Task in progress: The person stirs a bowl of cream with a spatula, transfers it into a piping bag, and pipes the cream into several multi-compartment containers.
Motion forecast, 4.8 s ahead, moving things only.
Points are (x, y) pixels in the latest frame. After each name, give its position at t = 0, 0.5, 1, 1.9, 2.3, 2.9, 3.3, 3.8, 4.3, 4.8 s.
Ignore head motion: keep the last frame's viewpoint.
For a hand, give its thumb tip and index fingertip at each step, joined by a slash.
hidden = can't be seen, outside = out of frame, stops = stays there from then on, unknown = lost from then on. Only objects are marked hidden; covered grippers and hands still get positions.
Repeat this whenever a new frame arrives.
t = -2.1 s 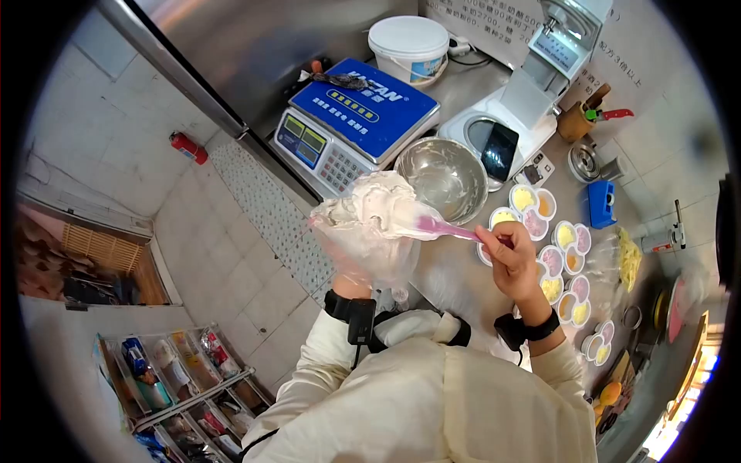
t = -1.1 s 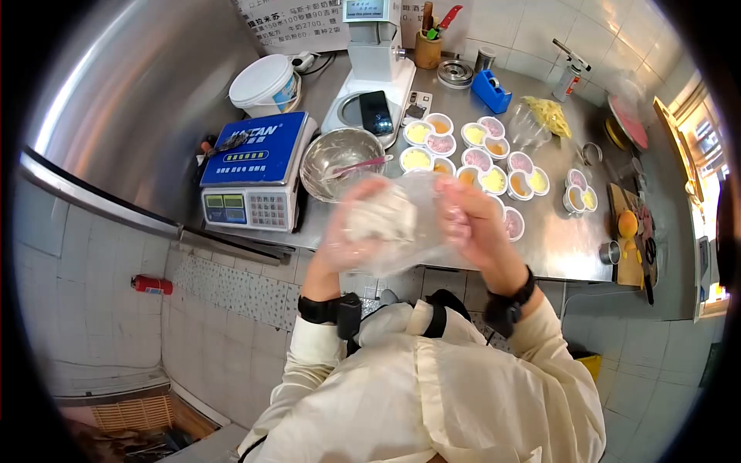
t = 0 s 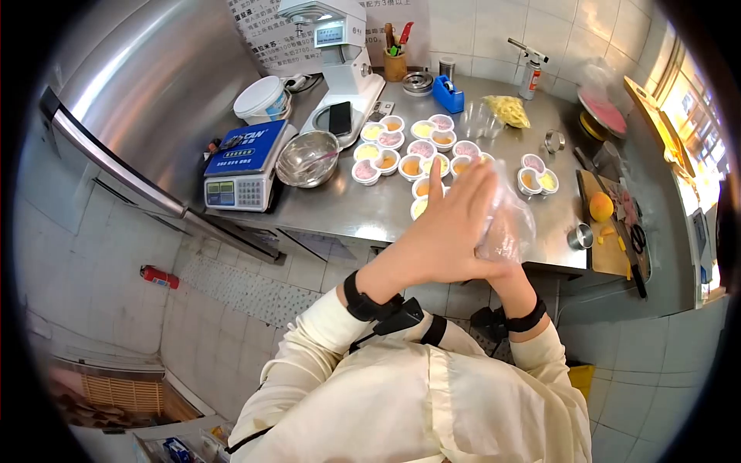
clear piping bag of beige cream: (504, 220) (490, 181) (414, 118) (424, 119) (395, 124) (389, 125) (390, 125) (468, 107) (496, 122) (406, 93)
white three-compartment dessert container: (374, 162) (374, 162) (374, 162) (374, 162) (374, 162) (374, 162) (374, 162) (374, 162) (372, 166) (343, 142)
left hand: (505, 248)/(490, 165) (538, 233)/(548, 220) (462, 189)/(483, 171) (345, 181)/(351, 181) (343, 192)/(348, 188) (348, 195)/(350, 189) (347, 196)/(350, 190) (342, 181)/(347, 180) (356, 166)/(361, 168) (322, 150)/(330, 143)
right hand: (452, 214)/(467, 176) (497, 160)/(487, 139) (459, 97)/(438, 88) (444, 90)/(421, 105) (397, 99)/(389, 120) (393, 100)/(387, 121) (388, 102)/(387, 123) (493, 78)/(471, 83) (525, 100)/(511, 96) (455, 57)/(426, 75)

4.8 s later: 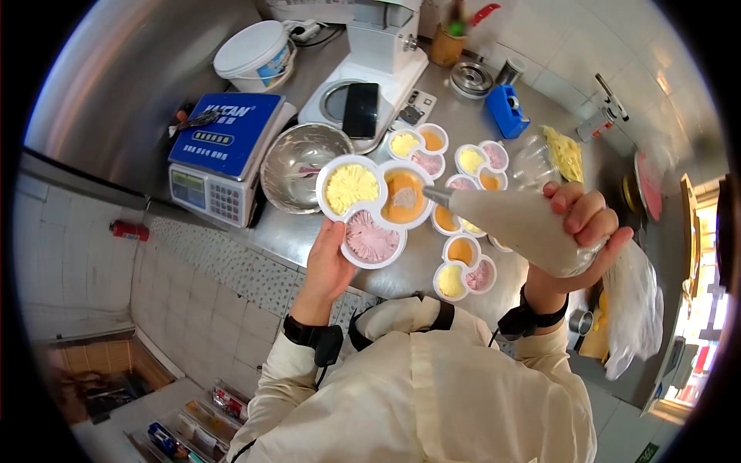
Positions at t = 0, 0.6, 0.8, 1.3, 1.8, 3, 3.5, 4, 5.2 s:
clear piping bag of beige cream: (527, 227) (484, 230) (483, 232) (482, 233) (482, 233) (484, 259) (510, 257) (482, 249) (466, 275)
white three-compartment dessert container: (375, 207) (345, 210) (346, 211) hidden hidden (340, 213) stops
left hand: (340, 219)/(352, 196) (308, 241)/(312, 195) (308, 244)/(312, 197) unknown
right hand: (628, 227)/(582, 240) (629, 260)/(550, 264) (628, 260)/(547, 263) (628, 260)/(545, 266) (633, 269)/(544, 272) (637, 292)/(552, 312) (653, 294)/(576, 313) (630, 294)/(541, 300) (626, 302)/(536, 325)

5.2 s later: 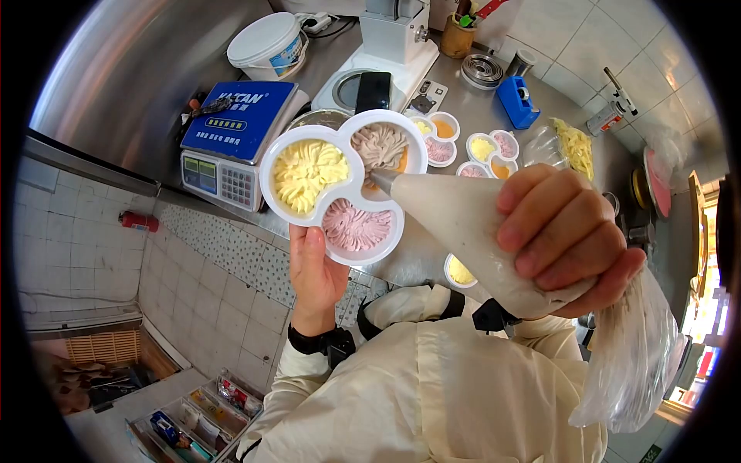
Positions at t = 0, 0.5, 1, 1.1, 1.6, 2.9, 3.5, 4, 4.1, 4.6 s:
clear piping bag of beige cream: (482, 229) (485, 232) (504, 219) (506, 219) (496, 218) (506, 222) (498, 215) (554, 202) (595, 204) (640, 255)
white three-compartment dessert container: (350, 185) (348, 185) (349, 187) hidden hidden (348, 190) (351, 193) (351, 195) (348, 198) (362, 211)
right hand: (641, 255)/(554, 281) (651, 225)/(565, 276) (657, 216)/(580, 258) (660, 215)/(584, 259) (656, 192)/(580, 251) (690, 230)/(607, 279) (667, 214)/(587, 265) (688, 215)/(642, 256) (697, 211)/(668, 249) (676, 242)/(675, 252)

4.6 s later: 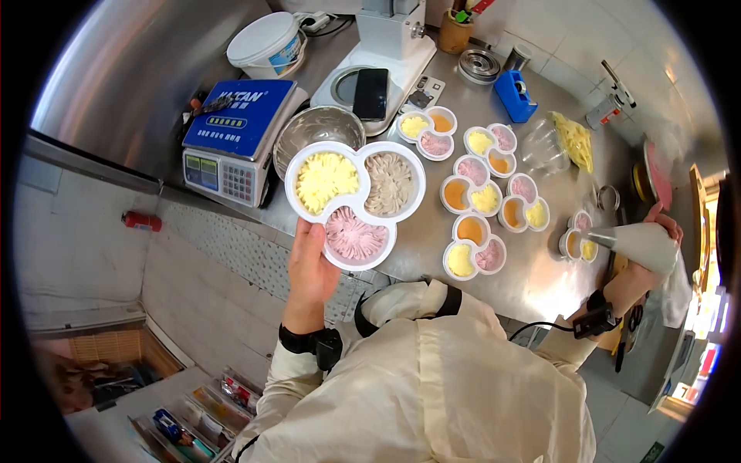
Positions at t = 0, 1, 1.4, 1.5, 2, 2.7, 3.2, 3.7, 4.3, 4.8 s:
clear piping bag of beige cream: (640, 245) (624, 297) (632, 280) (631, 288) (629, 286) (597, 205) (603, 211) (603, 215) (596, 230) (595, 239)
white three-compartment dessert container: (357, 200) (427, 189) (427, 189) (427, 189) (427, 189) hidden hidden hidden hidden hidden
white three-compartment dessert container: (430, 130) (430, 130) (435, 130) (431, 130) (436, 137) (454, 172) (468, 180) (461, 179) (460, 181) (456, 177)
left hand: (318, 220)/(327, 189) (348, 205)/(349, 201) (414, 140)/(417, 137) (411, 136)/(415, 133) (419, 128)/(416, 126) (396, 189)/(393, 158) (406, 194)/(397, 159) (399, 194)/(393, 160) (398, 199)/(388, 159) (394, 195)/(387, 162)
right hand: (676, 232)/(676, 242) (648, 316)/(649, 297) (657, 300)/(655, 279) (655, 306)/(653, 284) (655, 303)/(651, 283) (684, 248)/(639, 243) (689, 256)/(643, 253) (690, 265)/(642, 259) (690, 274)/(637, 280) (689, 290)/(634, 287)

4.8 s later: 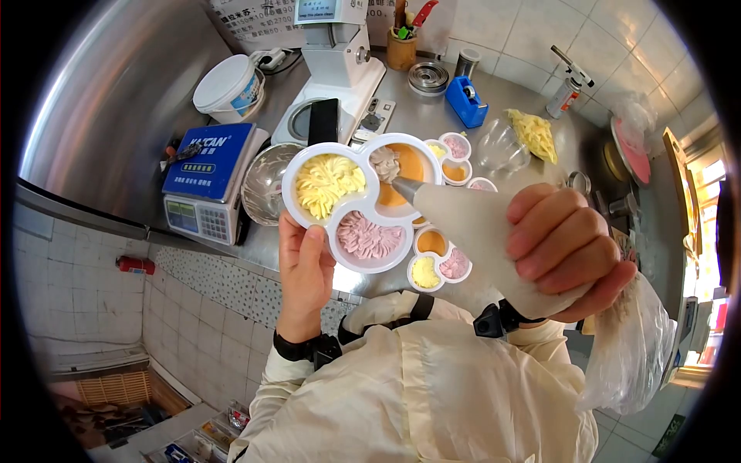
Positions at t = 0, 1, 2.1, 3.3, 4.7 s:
clear piping bag of beige cream: (489, 237) (468, 255) (465, 240) (598, 194) (391, 130)
white three-compartment dessert container: (364, 200) (363, 202) (357, 207) (364, 212) (369, 158)
left hand: (316, 224)/(309, 196) (312, 228)/(306, 199) (312, 231)/(306, 207) (329, 216)/(334, 204) (304, 251)/(307, 247)
right hand: (640, 272)/(549, 282) (629, 266)/(532, 295) (626, 231)/(538, 271) (662, 202)/(644, 203) (423, 110)/(399, 125)

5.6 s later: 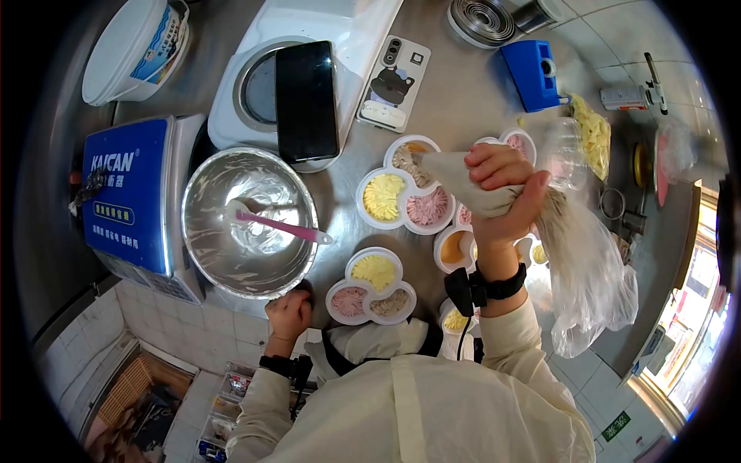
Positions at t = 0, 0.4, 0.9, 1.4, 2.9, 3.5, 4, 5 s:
clear piping bag of beige cream: (475, 185) (472, 180) (476, 183) (467, 184) (519, 199) (478, 169) (536, 193) (628, 292)
right hand: (547, 174)/(489, 186) (545, 165)/(486, 178) (559, 176)/(494, 188) (541, 168)/(481, 184) (602, 178)/(550, 195) (512, 109)/(479, 147) (620, 158)/(576, 185) (657, 300)/(654, 309)

